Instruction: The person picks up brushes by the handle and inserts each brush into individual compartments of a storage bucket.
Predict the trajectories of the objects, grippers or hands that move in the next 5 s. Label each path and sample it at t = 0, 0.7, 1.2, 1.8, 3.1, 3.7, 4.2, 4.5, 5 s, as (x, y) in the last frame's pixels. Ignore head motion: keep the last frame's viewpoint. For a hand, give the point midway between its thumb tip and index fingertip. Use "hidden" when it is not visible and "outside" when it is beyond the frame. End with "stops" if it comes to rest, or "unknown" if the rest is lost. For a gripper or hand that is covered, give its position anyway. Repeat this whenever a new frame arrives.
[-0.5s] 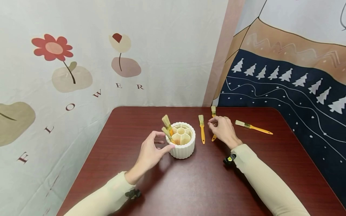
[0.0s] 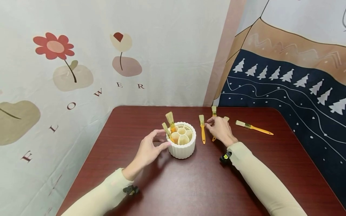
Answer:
yellow-handled paintbrush: (203, 128) (203, 128) (202, 128) (203, 128) (205, 128) (207, 128) stops

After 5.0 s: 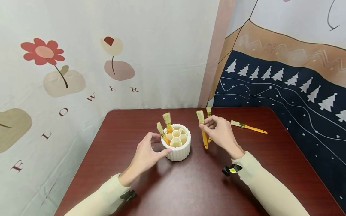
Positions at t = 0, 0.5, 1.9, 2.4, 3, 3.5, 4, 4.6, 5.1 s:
yellow-handled paintbrush: (203, 130) (200, 129) (189, 127) (186, 128) (182, 131) (178, 136) (175, 139) (173, 141) (172, 143)
right hand: (198, 125) (195, 126) (186, 125) (182, 126) (179, 131) (176, 137) (173, 139) (171, 143) (169, 146)

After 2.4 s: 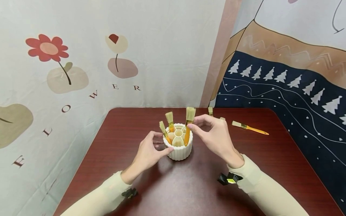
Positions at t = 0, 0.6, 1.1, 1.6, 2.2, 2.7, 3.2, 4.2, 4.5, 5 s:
yellow-handled paintbrush: (189, 127) (186, 130) (182, 135) (178, 137) (176, 139) (176, 141) (173, 141) (166, 137) stops
left hand: (163, 142) (163, 142) (163, 141) (163, 141) (163, 141) (163, 141) (163, 141) (161, 139) (160, 137) (161, 135)
right hand: (185, 125) (182, 130) (178, 136) (175, 138) (173, 141) (171, 145) (170, 145) (182, 137) (190, 133) (203, 128)

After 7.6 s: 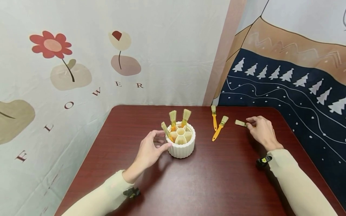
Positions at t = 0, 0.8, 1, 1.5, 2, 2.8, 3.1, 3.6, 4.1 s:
yellow-handled paintbrush: (252, 127) (252, 126) (252, 127) (251, 127) (252, 128) (251, 129) (251, 128) (248, 127) (244, 127)

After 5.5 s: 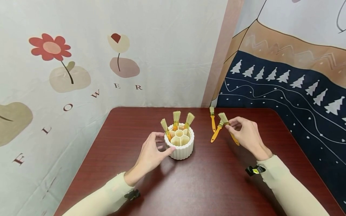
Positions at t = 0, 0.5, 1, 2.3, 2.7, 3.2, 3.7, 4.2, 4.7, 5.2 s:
yellow-handled paintbrush: (229, 128) (222, 130) (217, 130) (200, 131) (193, 131) (182, 130) (178, 130) (175, 132) (174, 134) (173, 137)
right hand: (223, 126) (217, 129) (211, 130) (194, 131) (189, 131) (178, 131) (174, 130) (171, 131) (171, 134) (170, 138)

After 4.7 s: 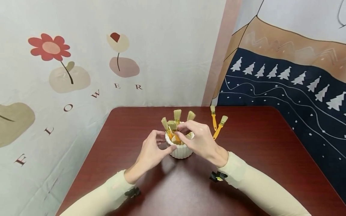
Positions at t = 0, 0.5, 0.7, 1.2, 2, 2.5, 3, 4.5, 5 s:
yellow-handled paintbrush: (175, 133) (174, 136) (173, 138) (173, 139) (173, 140) (171, 139) stops
right hand: (172, 133) (171, 137) (170, 139) (169, 142) (172, 142) (181, 139) (196, 134) (217, 129) (215, 128)

